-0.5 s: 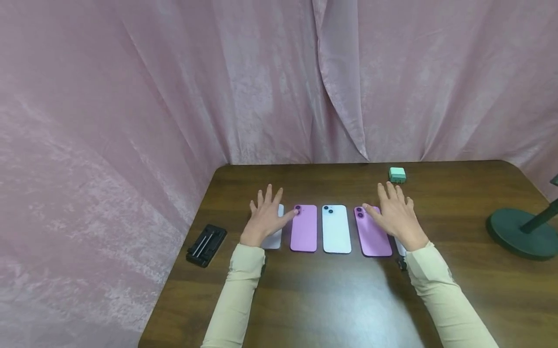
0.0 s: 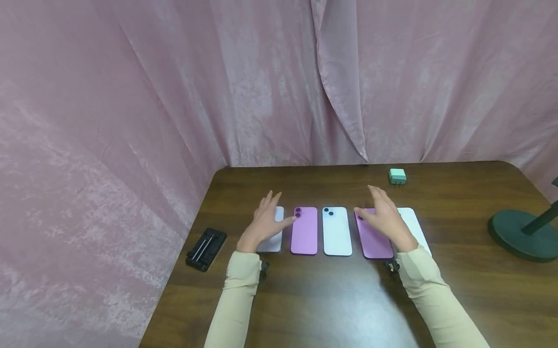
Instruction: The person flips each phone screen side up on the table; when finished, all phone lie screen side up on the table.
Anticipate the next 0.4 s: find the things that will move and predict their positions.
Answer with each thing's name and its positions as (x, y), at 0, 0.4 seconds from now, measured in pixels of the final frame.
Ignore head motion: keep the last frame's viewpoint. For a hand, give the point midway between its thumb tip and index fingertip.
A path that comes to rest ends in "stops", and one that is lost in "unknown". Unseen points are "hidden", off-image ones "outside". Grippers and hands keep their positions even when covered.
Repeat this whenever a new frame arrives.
right hand: (360, 197) (347, 195)

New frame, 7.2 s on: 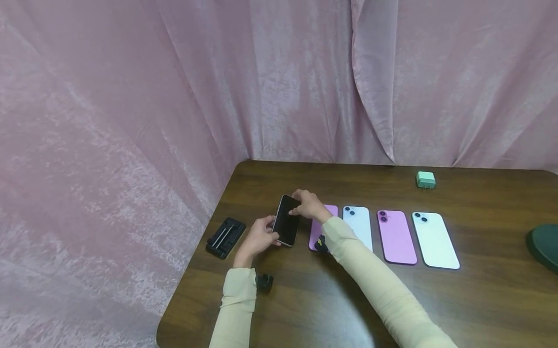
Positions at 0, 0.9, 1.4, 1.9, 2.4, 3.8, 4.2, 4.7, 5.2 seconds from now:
left hand: (277, 226) (278, 235) (278, 236) (278, 231) (292, 207) (320, 238) (319, 238) (318, 237) (324, 235)
right hand: (289, 205) (294, 206) (296, 205) (299, 200) (312, 191) (326, 203) (327, 203) (328, 201) (329, 199)

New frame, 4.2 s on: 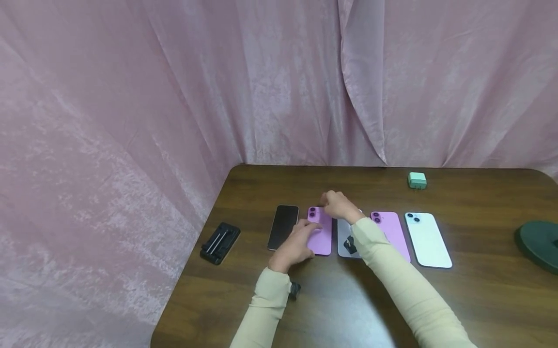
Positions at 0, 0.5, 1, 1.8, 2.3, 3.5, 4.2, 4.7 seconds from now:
left hand: (314, 240) (312, 239) (319, 237) (326, 231) (318, 229) (306, 230) (303, 234) (302, 237)
right hand: (321, 205) (322, 203) (323, 201) (323, 198) (315, 199) (309, 207) (315, 211) (319, 212)

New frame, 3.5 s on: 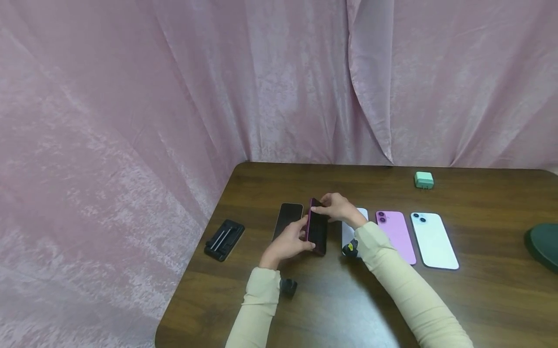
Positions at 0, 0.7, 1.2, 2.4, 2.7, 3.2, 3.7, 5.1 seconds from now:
left hand: (310, 229) (307, 232) (306, 235) (311, 241) (311, 241) (318, 225) (336, 217) (353, 237)
right hand: (314, 205) (319, 210) (323, 211) (326, 209) (327, 208) (329, 200) (343, 195) (354, 206)

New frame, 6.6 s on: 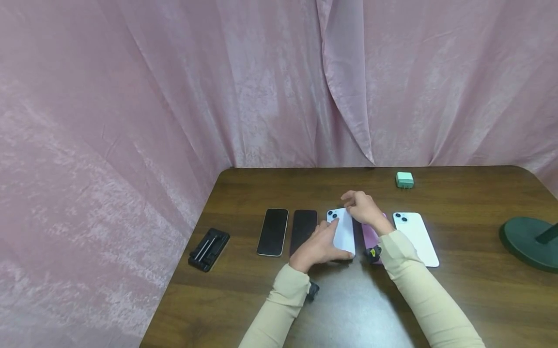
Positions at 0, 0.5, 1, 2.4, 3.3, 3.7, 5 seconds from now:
left hand: (343, 235) (348, 233) (343, 232) (332, 234) (326, 240) (327, 239) (329, 232)
right hand: (342, 202) (345, 199) (342, 199) (329, 210) (338, 216) (342, 217) (346, 220)

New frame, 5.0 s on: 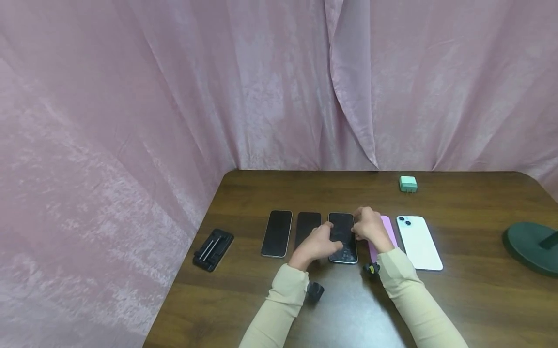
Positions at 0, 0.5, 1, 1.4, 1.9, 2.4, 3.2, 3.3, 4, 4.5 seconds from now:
left hand: (333, 234) (333, 231) (349, 227) (365, 230) (376, 240) (379, 247) (377, 246) (377, 246) (375, 240) (379, 241)
right hand: (350, 222) (353, 217) (361, 206) (373, 207) (376, 211) (375, 211) (375, 213) (375, 214) (376, 210) (379, 207)

